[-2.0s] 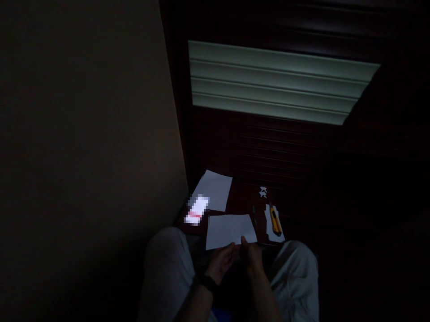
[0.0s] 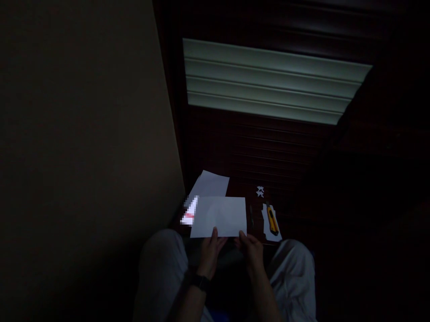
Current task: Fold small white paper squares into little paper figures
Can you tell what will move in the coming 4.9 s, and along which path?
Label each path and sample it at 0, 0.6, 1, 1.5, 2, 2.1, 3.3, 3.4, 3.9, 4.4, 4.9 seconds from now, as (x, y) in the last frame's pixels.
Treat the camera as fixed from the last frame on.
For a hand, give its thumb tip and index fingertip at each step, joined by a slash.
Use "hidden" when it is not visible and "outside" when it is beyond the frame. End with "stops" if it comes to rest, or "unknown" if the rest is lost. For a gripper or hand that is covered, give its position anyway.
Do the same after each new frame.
folded white paper sheet: (220, 216) (219, 229) (221, 231) (222, 231) (225, 231) (224, 231) (229, 215) (229, 216) (234, 220) stops
yellow utility knife: (271, 219) (271, 219) (271, 219) (271, 219) (271, 219) (271, 219) (263, 212) (264, 217) (263, 212) stops
left hand: (216, 230)/(219, 225) (221, 243)/(219, 244) (225, 245)/(221, 242) (227, 244)/(222, 241) (225, 240)/(226, 245) (224, 240)/(227, 246) (228, 225)/(228, 232) (229, 224)/(228, 230) (231, 230)/(231, 242) (249, 213)/(251, 202) (248, 211)/(251, 206)
right hand: (242, 233)/(240, 234) (252, 219)/(256, 218) (252, 216)/(255, 217) (256, 206)/(256, 206) (254, 202)/(254, 201) (254, 202)/(256, 200) (262, 214)/(264, 214) (259, 216)/(261, 215) (254, 214)/(257, 209) stops

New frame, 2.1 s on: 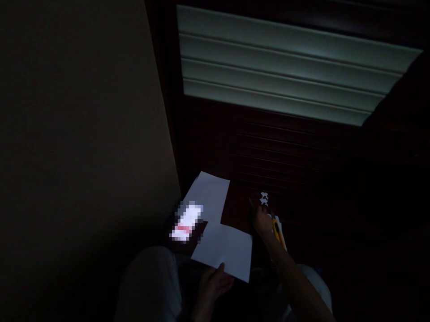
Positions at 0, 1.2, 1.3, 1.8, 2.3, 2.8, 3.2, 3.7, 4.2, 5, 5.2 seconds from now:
folded white paper sheet: (224, 250) (229, 231) (230, 231) (235, 235) (237, 235) (236, 234) (236, 236) (237, 236) (240, 241) (235, 223) (234, 229)
yellow utility knife: (278, 233) (270, 227) (271, 234) (269, 226) (268, 226) (268, 226) (268, 226) (268, 226) (271, 225) (262, 237) (261, 237)
left hand: (224, 264)/(226, 270) (229, 245)/(227, 252) (229, 243)/(228, 249) (231, 249)/(231, 263) (254, 230)/(257, 216) (253, 227)/(256, 220) (253, 230)/(258, 224) (252, 228)/(260, 223) (249, 225)/(254, 222) (248, 208)/(250, 204) (247, 216)/(250, 208)
right hand: (259, 212)/(260, 210) (269, 230)/(270, 229) (265, 232)/(266, 230) (258, 228)/(262, 222) (259, 229)/(262, 219) (258, 229)/(261, 220) (258, 229)/(261, 221) (258, 229)/(261, 222) (265, 222)/(262, 222) (266, 241)/(262, 233) (265, 241)/(261, 234)

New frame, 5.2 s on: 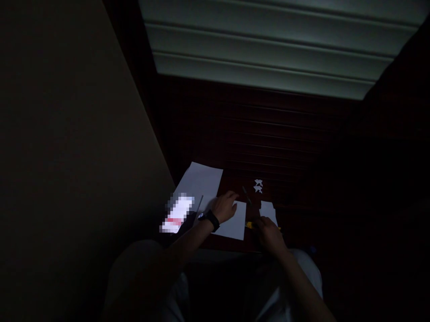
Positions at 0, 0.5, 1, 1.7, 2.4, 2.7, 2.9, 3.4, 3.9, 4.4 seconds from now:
yellow utility knife: (253, 225) (249, 239) (249, 247) (248, 248) (248, 253) (249, 250) (249, 252) (246, 252) (244, 255) (245, 256)
left hand: (237, 205)/(240, 197) (236, 229)/(239, 217) (240, 232)/(243, 218) unknown
right hand: (257, 229)/(253, 222) (254, 243)/(249, 234) (254, 254)/(248, 241) (253, 255)/(247, 243) (256, 262)/(249, 248) (254, 260)/(250, 245) (252, 260)/(249, 246) (251, 261)/(248, 247) (250, 263)/(247, 248) (251, 266)/(247, 251)

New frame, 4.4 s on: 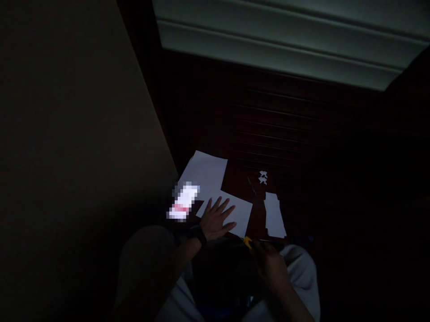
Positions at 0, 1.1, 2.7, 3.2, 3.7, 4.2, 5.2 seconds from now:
folded white paper sheet: (225, 213) (225, 213) (227, 216) (234, 220) (234, 220) (235, 216) (237, 209)
yellow utility knife: (250, 243) (249, 246) (263, 241) (268, 227) (268, 210) (266, 209) (268, 221)
left hand: (235, 225)/(236, 206) (236, 227)/(235, 207) (237, 226)/(237, 209) (241, 242)/(240, 216) (237, 238)/(238, 218) (240, 208)/(242, 192) (234, 197)/(238, 196)
right hand: (256, 253)/(252, 239) (256, 256)/(251, 242) (254, 243)/(260, 234) (258, 229)/(264, 228) (258, 214)/(264, 208) (257, 212)/(262, 207) (274, 227)/(272, 216)

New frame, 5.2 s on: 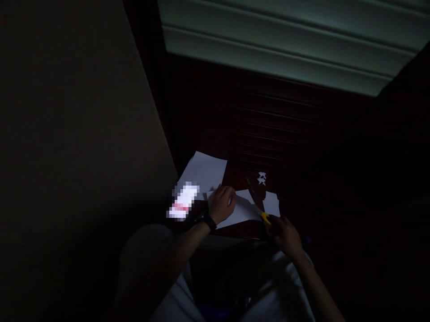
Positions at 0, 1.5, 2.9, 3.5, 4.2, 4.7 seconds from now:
folded white paper sheet: (236, 207) (228, 210) (228, 212) hidden hidden hidden
yellow utility knife: (267, 220) (250, 230) (246, 234) (247, 235) (246, 236) (243, 236)
left hand: (234, 196)/(237, 195) (229, 219)/(235, 209) (230, 221)/(235, 209) unknown
right hand: (272, 226)/(270, 216) (257, 233)/(250, 225) (255, 244)/(248, 231) stops

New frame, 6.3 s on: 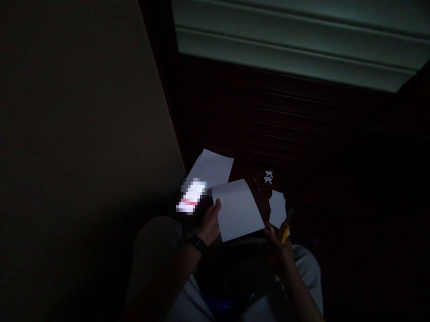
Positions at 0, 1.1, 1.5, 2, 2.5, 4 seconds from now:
yellow utility knife: (284, 234) (269, 213) (266, 211) (268, 213) (274, 232) (257, 236)
left hand: (220, 201)/(227, 200) (245, 233)/(241, 215) (244, 233)/(242, 222) (239, 226)/(241, 226) (240, 226)/(242, 225) (240, 233)/(253, 219)
right hand: (272, 230)/(269, 224) (257, 214)/(260, 210) (255, 213)/(258, 211) (261, 212)/(261, 212) (270, 235)/(273, 226) (261, 244)/(258, 231)

